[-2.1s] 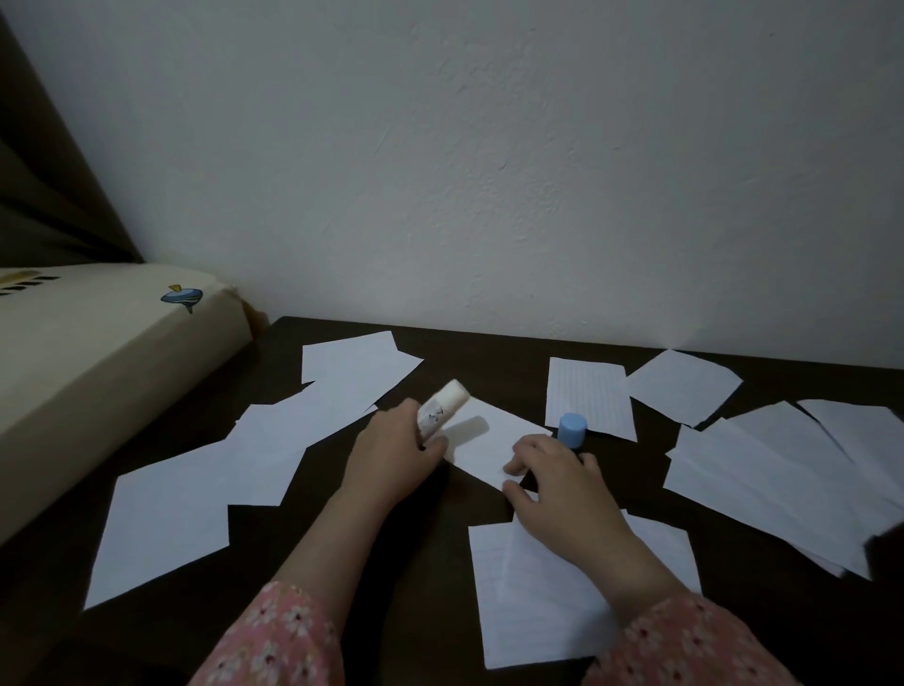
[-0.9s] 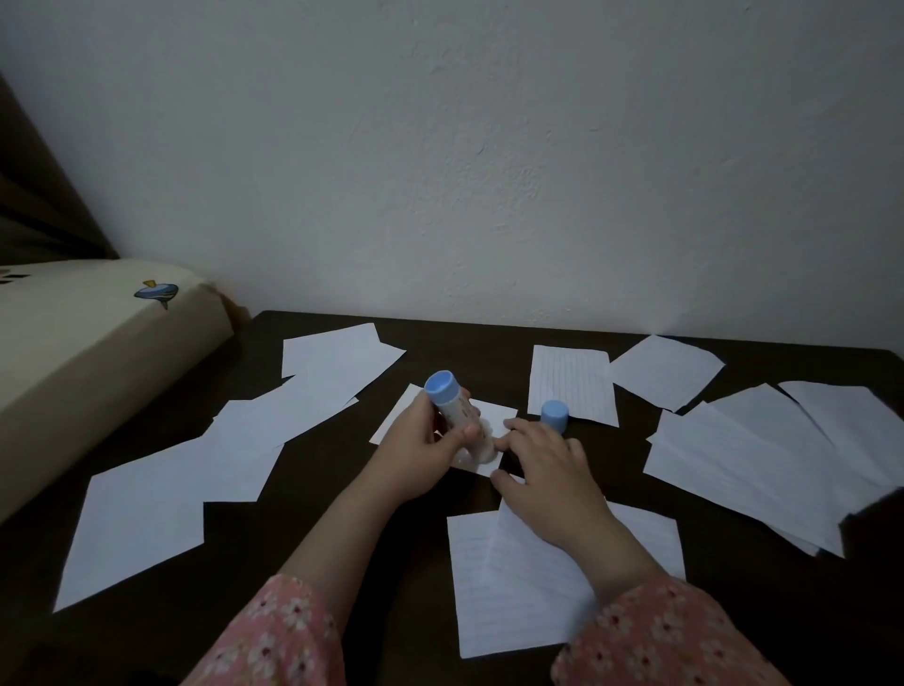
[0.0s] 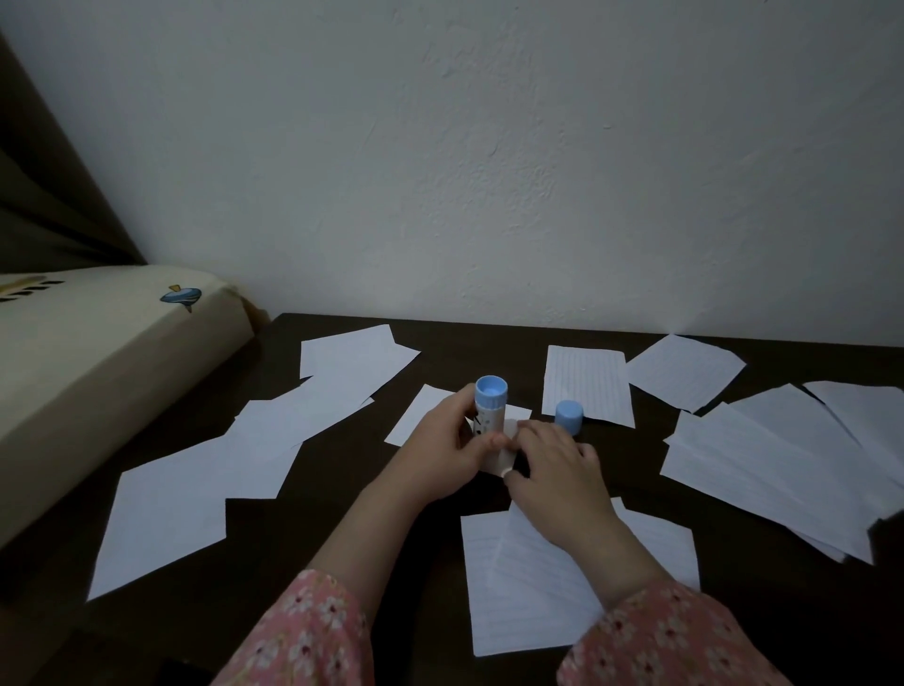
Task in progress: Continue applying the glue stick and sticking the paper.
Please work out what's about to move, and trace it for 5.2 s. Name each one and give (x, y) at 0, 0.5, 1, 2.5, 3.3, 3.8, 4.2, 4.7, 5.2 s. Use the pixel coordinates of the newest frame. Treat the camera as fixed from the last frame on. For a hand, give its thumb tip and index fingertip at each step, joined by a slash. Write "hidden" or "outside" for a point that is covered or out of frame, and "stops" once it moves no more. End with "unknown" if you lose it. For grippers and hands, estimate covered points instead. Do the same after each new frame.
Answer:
white glue stick with blue base: (492, 420) (434, 400) (407, 392) (488, 370) (469, 369) (431, 364) (385, 363) (407, 372) (484, 407)
plain white paper rectangle: (455, 429) (455, 429) (455, 429) (455, 429) (455, 429) (455, 429) (455, 429) (455, 439) (492, 424)
left hand: (504, 428)/(501, 386) (449, 413)/(435, 369) (423, 404)/(408, 366) (501, 388)/(487, 350) (475, 390)/(467, 350) (441, 386)/(430, 356) (406, 370)/(383, 351) (433, 383)/(395, 349) (501, 426)/(491, 386)
right hand: (505, 456)/(502, 433) (505, 460)/(500, 434) (505, 462)/(500, 435) (492, 454)/(496, 415) (492, 455)/(499, 419) (492, 455)/(497, 418) (492, 454)/(496, 420) (505, 446)/(504, 416) (513, 456)/(507, 424)

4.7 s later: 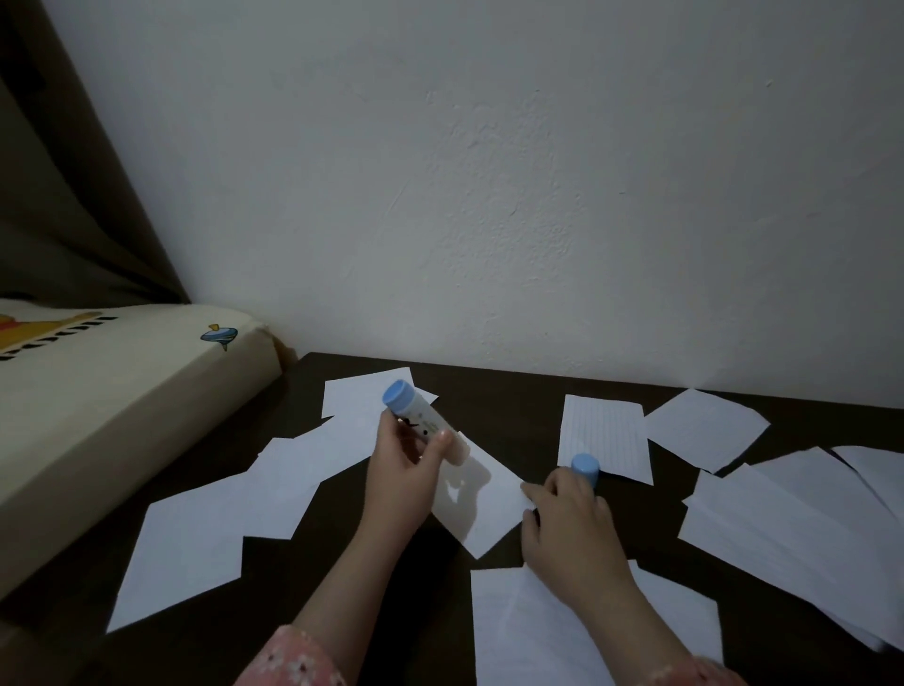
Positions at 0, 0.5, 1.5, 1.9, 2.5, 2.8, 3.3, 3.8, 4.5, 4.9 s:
white glue stick with blue base: (424, 420) (498, 459) (463, 456) (437, 452) (438, 422) (479, 413) (518, 420) (479, 409) (427, 387) (412, 405)
plain white paper rectangle: (468, 491) (504, 477) (493, 476) (493, 476) (482, 487) (482, 498) (472, 495) stops
left hand: (449, 432)/(413, 397) (514, 479)/(504, 437) (476, 477)/(474, 433) (451, 468)/(441, 424) (462, 430)/(440, 403) (496, 429)/(482, 395) (524, 441)/(517, 401) (489, 431)/(478, 391) (442, 402)/(414, 370) (422, 405)/(413, 412)
right hand: (518, 499)/(517, 467) (526, 510)/(521, 476) (526, 509)/(527, 474) (525, 509)/(527, 476) (498, 501)/(506, 481) (501, 505)/(513, 461) (495, 510)/(509, 483) (496, 510)/(509, 468) stops

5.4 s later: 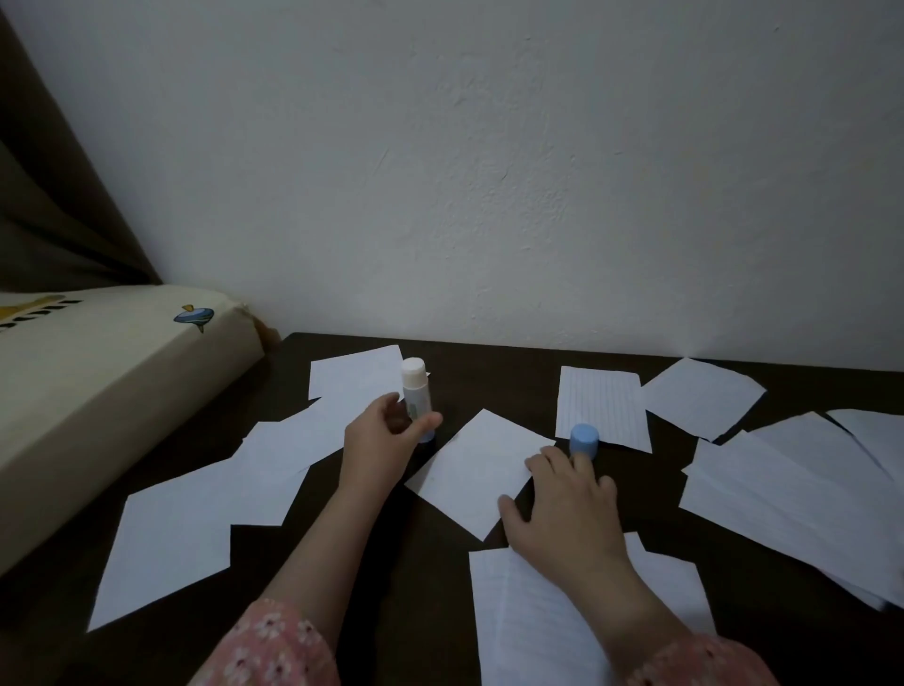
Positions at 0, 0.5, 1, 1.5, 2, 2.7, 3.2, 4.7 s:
plain white paper rectangle: (480, 471) (495, 468) (514, 471) (517, 471) (514, 476) (500, 506) (500, 506) hidden
lined white paper rectangle: (770, 498) (770, 498) (770, 500) (740, 483) (621, 422) (511, 419) (500, 463) (496, 473)
left hand: (435, 411)/(397, 391) (485, 483)/(448, 462) (500, 498)/(477, 475) (497, 495)/(478, 466) (480, 469)/(476, 439) (466, 429)/(468, 413) (457, 457)/(421, 418) (498, 465)/(495, 428)
right hand: (497, 485)/(520, 455) (581, 459)/(591, 439) (713, 494)/(761, 471) (711, 484)/(740, 474) (605, 431)/(620, 409) (567, 429)/(585, 399) (554, 458)/(565, 433) (502, 472)/(492, 428)

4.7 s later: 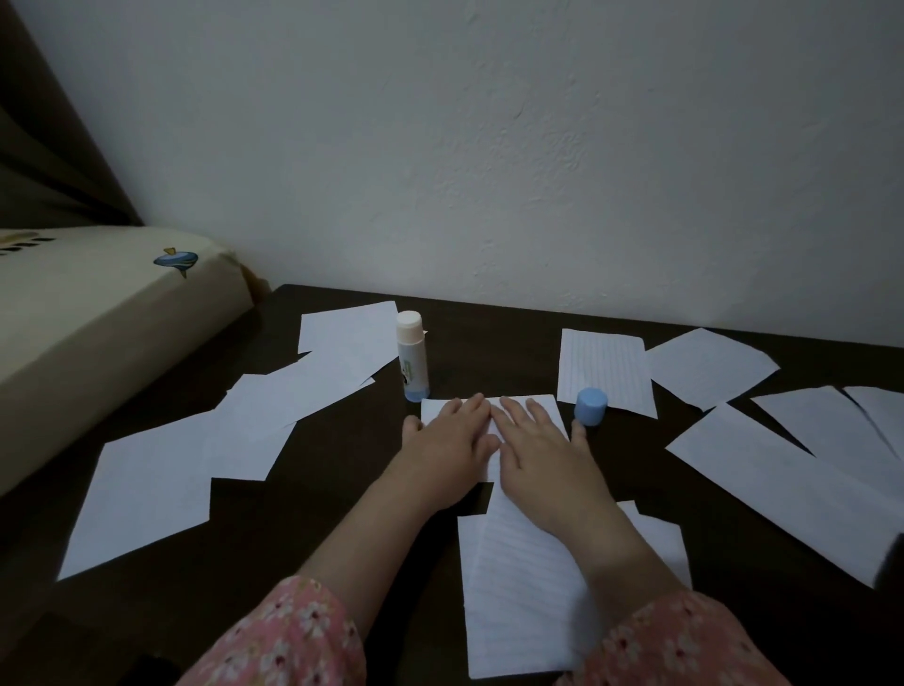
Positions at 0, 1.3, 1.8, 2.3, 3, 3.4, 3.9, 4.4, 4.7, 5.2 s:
lined white paper rectangle: (492, 437) (489, 440) (496, 440) (486, 440) (448, 423) (491, 423) (485, 480) (487, 535) stops
overlapping pair of lined paper sheets: (559, 583) (559, 583) (559, 583) (567, 587) (562, 579) (570, 545) (584, 565) (591, 600) stops
left hand: (495, 428)/(493, 391) (467, 452)/(473, 413) (486, 433)/(470, 402) (481, 446)/(445, 398) (435, 408)/(413, 400) (465, 407)/(454, 383) (481, 472)/(472, 425) (377, 400)/(369, 395) (338, 369)/(325, 368) (356, 366)/(340, 374)
right hand: (499, 436)/(490, 390) (527, 461)/(533, 413) (520, 465)/(538, 408) (540, 530)/(535, 485) (542, 527)/(549, 481) (548, 476)/(565, 442) (539, 483)/(559, 449) (465, 427)/(482, 388) (413, 381)/(442, 341) (404, 380)/(429, 352)

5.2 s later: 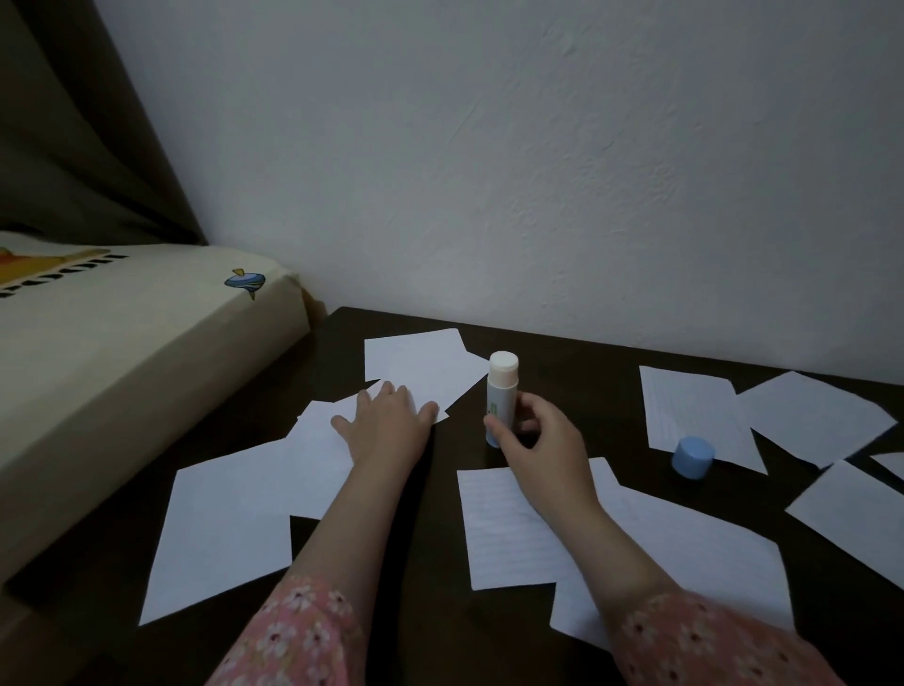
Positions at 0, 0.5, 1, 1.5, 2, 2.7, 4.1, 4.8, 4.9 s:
white glue stick with blue base: (501, 399) (554, 435) (630, 439) (642, 445) (557, 406) (517, 428) (571, 402) (628, 455) (628, 454)
small white paper slip: (436, 378) (453, 379) (548, 414) (562, 447) (583, 450) (578, 471) (633, 475) stops
left hand: (428, 397)/(408, 404) (425, 398)/(419, 411) (504, 417)/(498, 416) (569, 463)/(548, 426) (565, 443)/(546, 433) (508, 478)/(494, 433) (573, 395)/(555, 395) (644, 445)/(628, 431) (644, 447)/(629, 429)
right hand: (489, 418)/(511, 388) (539, 459)/(565, 425) (610, 458)/(629, 427) (622, 457)/(630, 436) (602, 481)/(600, 433) (612, 489)/(613, 483) (628, 500)/(621, 453) (637, 502)/(624, 462) (636, 502)/(625, 460)

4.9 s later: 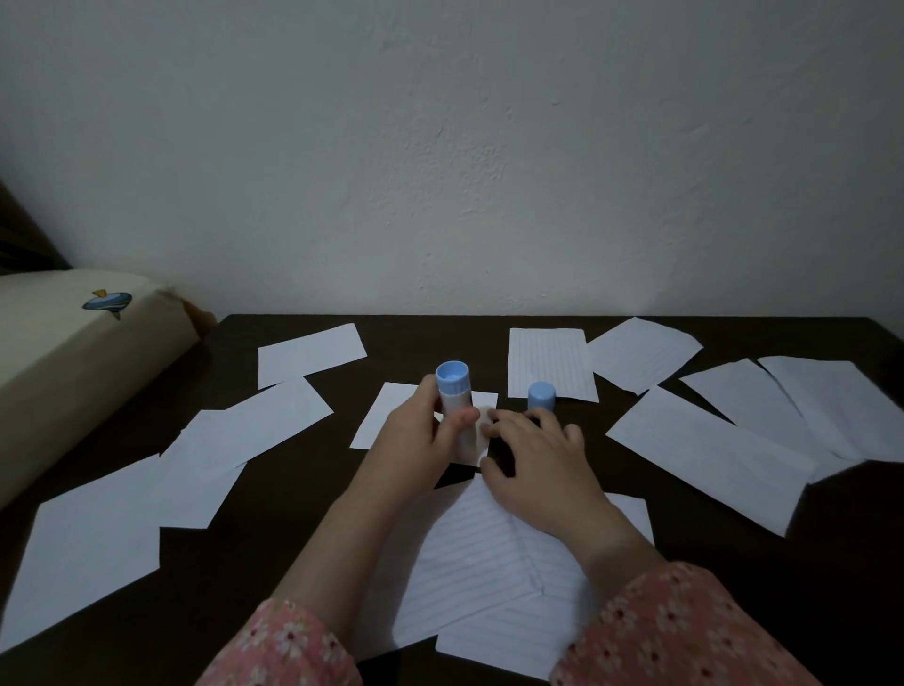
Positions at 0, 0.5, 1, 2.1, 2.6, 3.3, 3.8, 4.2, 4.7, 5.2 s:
white glue stick with blue base: (459, 409) (441, 405) (412, 394) (309, 377) (410, 344) (476, 367) (457, 360) (414, 352) (391, 349) (315, 351)
left hand: (473, 400)/(462, 388) (456, 398)/(449, 380) (429, 390)/(420, 376) (286, 356)/(280, 361) (430, 357)/(403, 322) (484, 386)/(475, 339) (466, 381)/(454, 333) (424, 371)/(405, 322) (404, 363)/(378, 321) (334, 344)/(288, 342)
right hand: (481, 449)/(476, 415) (469, 440)/(475, 417) (464, 442)/(477, 412) (462, 445)/(473, 415) stops

